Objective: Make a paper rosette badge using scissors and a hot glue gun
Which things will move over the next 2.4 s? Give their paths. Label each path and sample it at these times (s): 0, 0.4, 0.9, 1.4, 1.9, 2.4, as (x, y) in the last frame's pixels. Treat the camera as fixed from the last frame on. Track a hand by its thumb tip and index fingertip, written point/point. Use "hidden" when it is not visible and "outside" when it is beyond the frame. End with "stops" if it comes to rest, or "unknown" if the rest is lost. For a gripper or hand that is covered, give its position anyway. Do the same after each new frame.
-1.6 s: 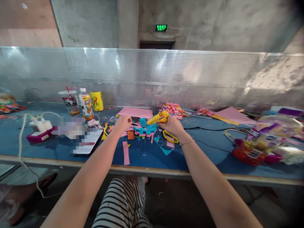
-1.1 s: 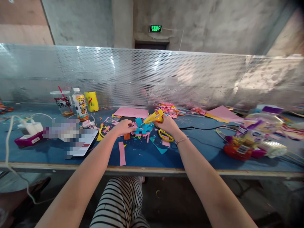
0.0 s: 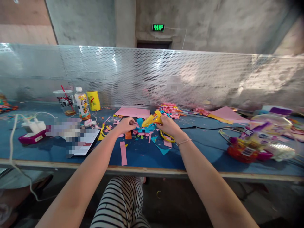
yellow hot glue gun: (153, 118) (152, 119) (158, 117) (148, 120) (147, 122) (145, 125)
left hand: (136, 127)/(135, 124) (136, 128)/(135, 126) (138, 132)/(140, 130) (134, 127)/(136, 125) stops
right hand: (157, 123)/(159, 122) (158, 124)/(158, 123) (160, 123)/(163, 122) (156, 124)/(155, 123) (154, 123)/(151, 120) (152, 123)/(146, 120)

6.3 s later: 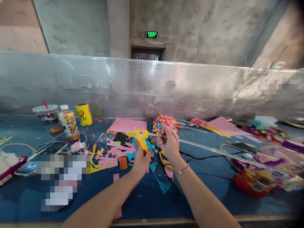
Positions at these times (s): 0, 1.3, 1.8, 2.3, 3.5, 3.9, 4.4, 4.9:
yellow hot glue gun: (140, 138) (141, 138) (139, 137) (141, 139) (139, 137) (159, 132) (159, 147) hidden
long translucent glue stick: (209, 149) (206, 142) (204, 152) (211, 147) (194, 153) (190, 145) (215, 161) hidden
blue paper rosette: (137, 152) (137, 152) (137, 152) (137, 152) (137, 152) (143, 148) (140, 151) (142, 149)
left hand: (151, 149)/(149, 151) (151, 153)/(148, 153) (149, 150)/(146, 151) (152, 153)/(148, 155) (151, 150)/(148, 151) (144, 162)/(146, 159) (131, 157)/(132, 153) (132, 151)/(132, 150)
right hand: (165, 126)/(163, 134) (164, 126)/(164, 133) (155, 135)/(158, 134) (155, 136)/(155, 134) (153, 140)/(152, 126) (153, 136)/(151, 135) (155, 153)/(154, 152) unknown

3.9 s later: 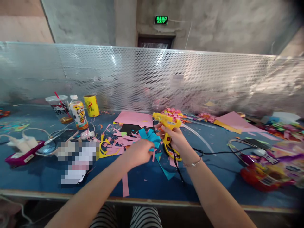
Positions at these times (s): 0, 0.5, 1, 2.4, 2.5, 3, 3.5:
yellow hot glue gun: (168, 123) (166, 137) hidden (159, 148) (161, 147) (168, 141) (174, 134)
long translucent glue stick: (199, 136) (225, 152) hidden (229, 171) (229, 160) (236, 155) (240, 173)
left hand: (151, 151)/(152, 148) (138, 146)/(139, 142) (139, 141)/(139, 140) (138, 148)/(141, 148) (139, 150)/(142, 150) (139, 154)/(144, 153) (146, 157)/(146, 147)
right hand: (161, 127)/(159, 126) (162, 143)/(160, 142) unknown

